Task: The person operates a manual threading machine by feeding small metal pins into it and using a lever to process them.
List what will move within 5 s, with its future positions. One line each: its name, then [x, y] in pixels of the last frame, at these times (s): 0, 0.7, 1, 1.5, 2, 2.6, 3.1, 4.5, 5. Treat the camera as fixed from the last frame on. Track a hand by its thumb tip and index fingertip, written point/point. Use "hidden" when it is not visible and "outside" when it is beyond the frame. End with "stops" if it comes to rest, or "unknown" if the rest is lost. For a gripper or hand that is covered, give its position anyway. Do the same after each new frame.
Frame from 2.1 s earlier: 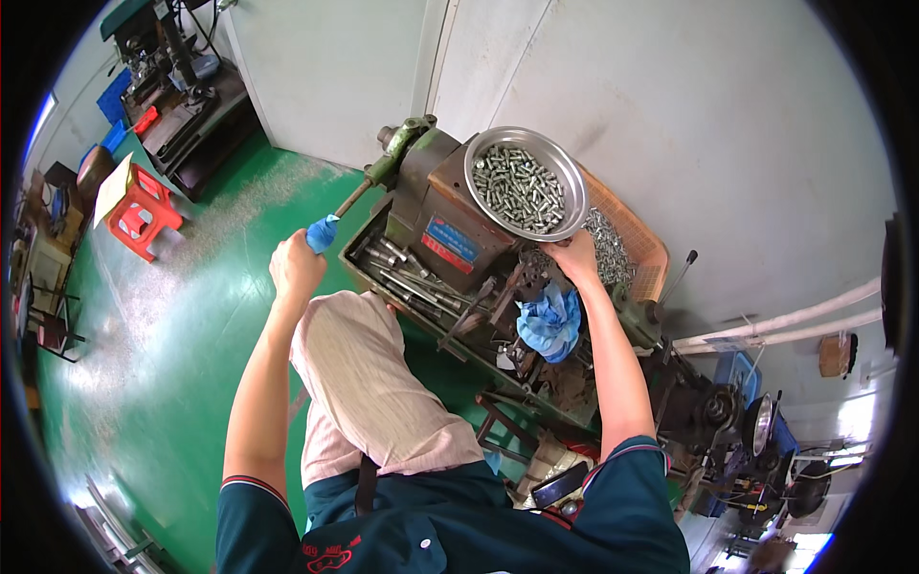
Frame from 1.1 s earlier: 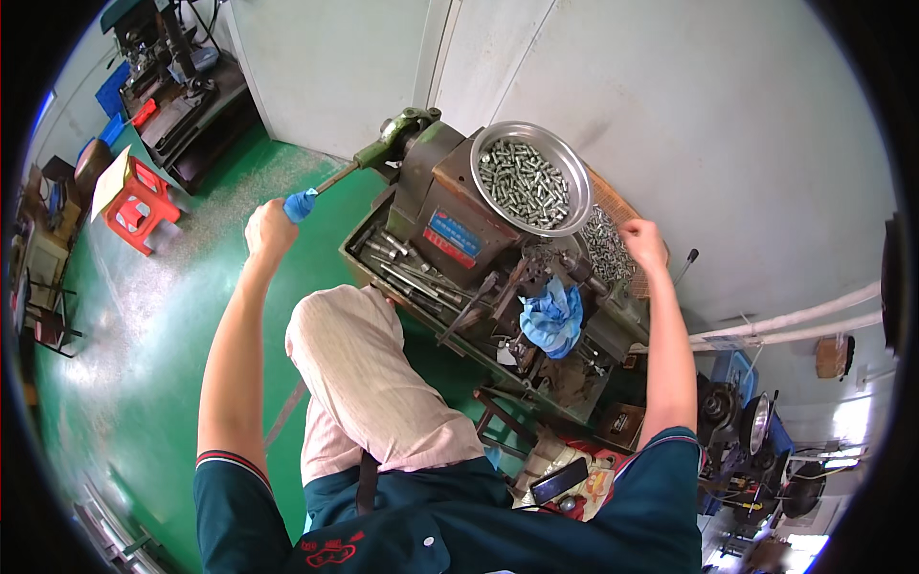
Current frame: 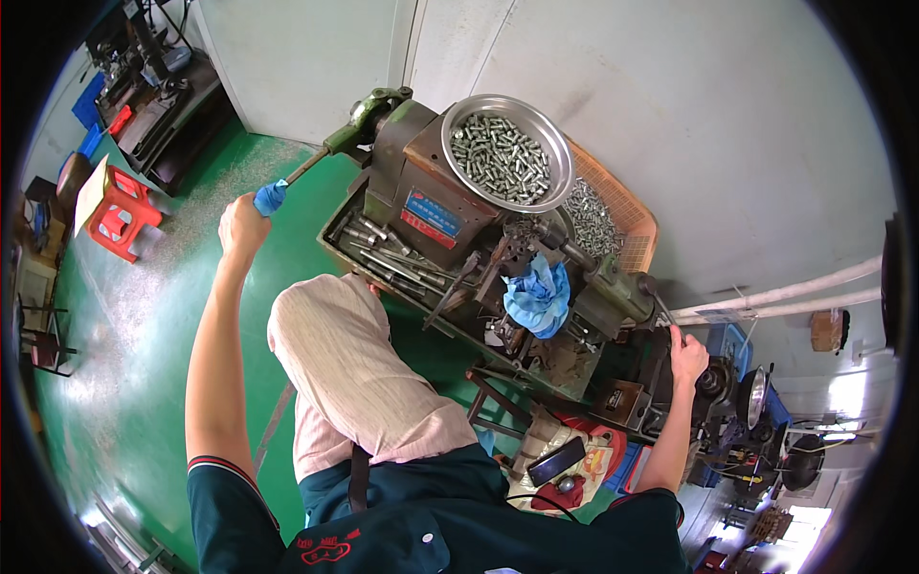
lever with blue-wrapped handle: [287, 182] [288, 182] [286, 182] [287, 180] [310, 196] [316, 197] [316, 197] [310, 194] [289, 180]
metal lever with black knob: [671, 321] [669, 322] [677, 307] [679, 242] stops
left hand: [257, 214]/[259, 203] [258, 213]/[261, 201] [256, 213]/[259, 200] [256, 211]/[258, 202] [282, 238]/[282, 225] [290, 240]/[288, 232] [291, 240]/[290, 232] [283, 234]/[282, 223] [258, 214]/[260, 204]
right hand: [674, 327]/[685, 347] [671, 329]/[682, 350] [680, 310]/[695, 316] [532, 213]/[533, 200] [525, 213]/[525, 199] [529, 143]/[534, 140] [492, 141]/[497, 143] [527, 217]/[526, 202] [637, 215]/[640, 217]

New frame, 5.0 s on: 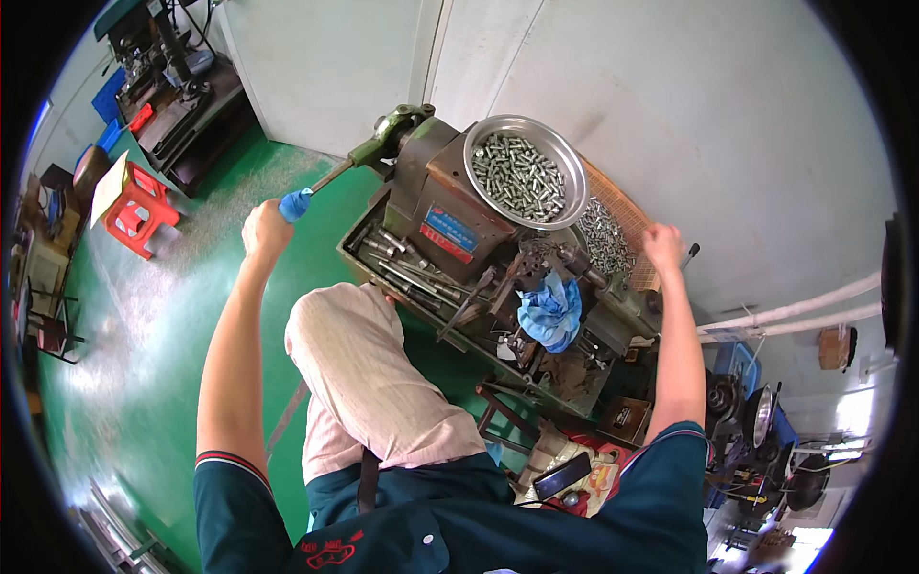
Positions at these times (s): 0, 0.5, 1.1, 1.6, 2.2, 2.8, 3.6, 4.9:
lever with blue-wrapped handle: [312, 189] [308, 191] [308, 190] [308, 190] [313, 188] [325, 200] [334, 205] [333, 205]
metal lever with black knob: [688, 260] [681, 332] [678, 334] [676, 336] [687, 256] stops
left hand: [280, 220]/[282, 211] [279, 220]/[281, 210] [278, 220]/[281, 210] [279, 219]/[283, 207] [279, 219]/[282, 208] [294, 236]/[295, 225] [308, 244]/[307, 236] [307, 242]/[306, 235]
right hand: [648, 234]/[651, 236] [686, 337]/[695, 351] [682, 344]/[691, 364] [680, 345]/[689, 366] [615, 244]/[622, 238] [542, 229]/[544, 217] [519, 170]/[518, 163] [537, 192]/[534, 183]

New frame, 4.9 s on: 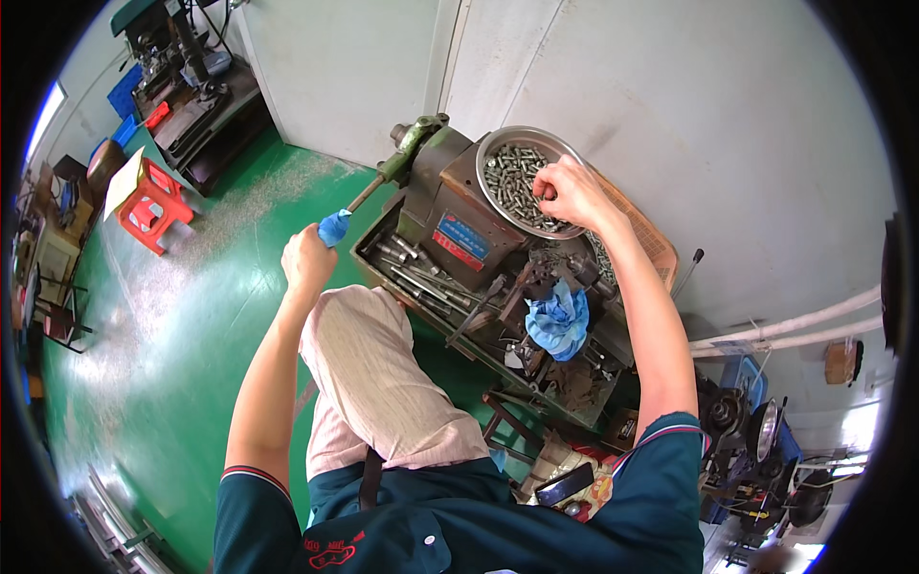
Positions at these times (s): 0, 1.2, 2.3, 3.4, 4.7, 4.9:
lever with blue-wrapped handle: [349, 210] [349, 209] [327, 194] stops
metal lever with black knob: [692, 267] [692, 267] [695, 261] [683, 347] [692, 265] [692, 265]
small metal pin: [543, 195] [570, 241] hidden hidden hidden hidden
left hand: [323, 244]/[321, 238] [322, 243]/[320, 237] [296, 220]/[297, 213] [295, 220]/[298, 210] [294, 220]/[297, 209] [297, 227]/[300, 216]
right hand: [549, 202]/[546, 193] [554, 246]/[554, 239] [672, 264]/[677, 267] [687, 357]/[696, 378] [553, 240]/[554, 230] [552, 242]/[552, 232]

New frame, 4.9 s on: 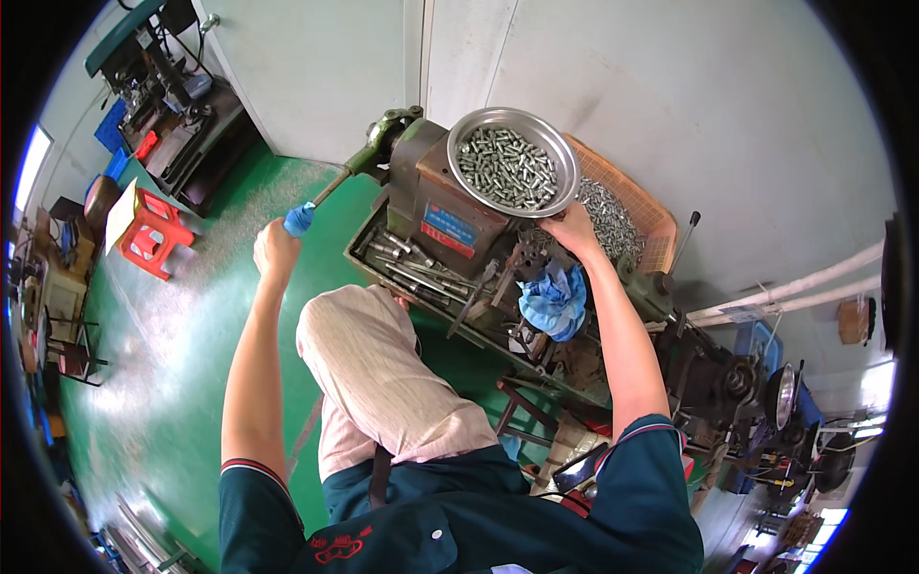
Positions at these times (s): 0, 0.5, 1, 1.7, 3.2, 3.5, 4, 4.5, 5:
lever with blue-wrapped handle: [316, 202] [341, 215] [341, 215] [339, 216] [318, 203] [315, 198] stops
metal lever with black knob: [689, 231] [689, 231] [689, 231] [689, 231] [689, 231] [689, 231] [694, 314] stops
left hand: [287, 236]/[289, 225] [318, 254]/[318, 248] [318, 255]/[317, 247] [317, 255]/[316, 249] [291, 237]/[292, 228] [282, 231]/[284, 223] stops
right hand: [542, 221]/[542, 211] [565, 222]/[563, 215] [519, 176]/[514, 169] [599, 165]/[599, 154] [544, 219]/[542, 208] [649, 218]/[650, 218] [701, 320]/[712, 333] [696, 327]/[707, 348] [695, 328]/[706, 348]

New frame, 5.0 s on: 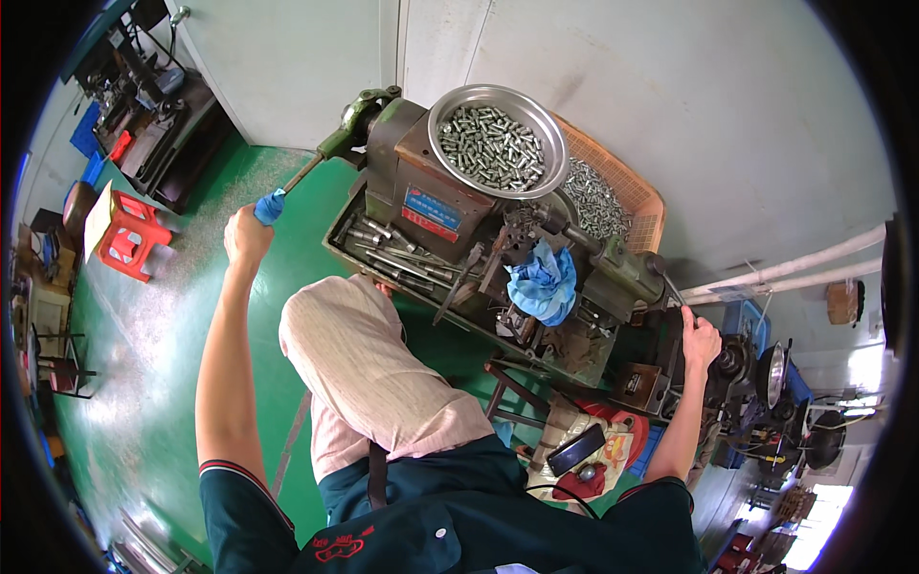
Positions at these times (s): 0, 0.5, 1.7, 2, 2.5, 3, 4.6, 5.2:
lever with blue-wrapped handle: [286, 189] [287, 188] [312, 204] stops
metal lever with black knob: [679, 298] [701, 263] [685, 218] stops
left hand: [260, 223]/[262, 211] [260, 221]/[261, 211] [295, 244]/[290, 239] stops
right hand: [686, 308]/[697, 328] [676, 250]/[692, 245] [567, 207]/[567, 198] [569, 211]/[570, 203] [583, 197]/[593, 194] [502, 145]/[502, 146] [529, 205]/[528, 197] [527, 206]/[527, 196]

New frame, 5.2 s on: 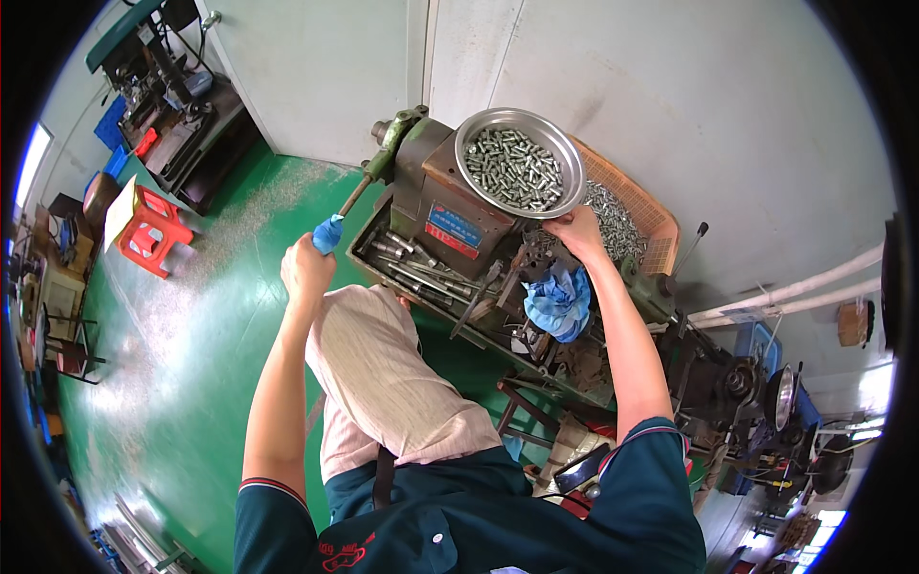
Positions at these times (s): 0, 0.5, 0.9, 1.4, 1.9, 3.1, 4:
lever with blue-wrapped handle: [342, 214] [321, 200] [309, 200] [303, 198] [304, 198] [304, 197] [334, 214]
metal lever with black knob: [696, 241] [696, 241] [696, 241] [691, 315] [690, 317] [702, 242] [702, 242]
left hand: [323, 251]/[317, 244] [294, 233]/[293, 227] [289, 224]/[286, 223] [283, 224]/[281, 222] [282, 225]/[282, 221] [281, 222]/[277, 224] [316, 251]/[311, 247]
right hand: [545, 226]/[545, 216] [544, 219]/[545, 208] [670, 234]/[674, 236] [695, 325]/[705, 340] [692, 326]/[703, 345] [572, 223]/[575, 215] [605, 167]/[607, 170]

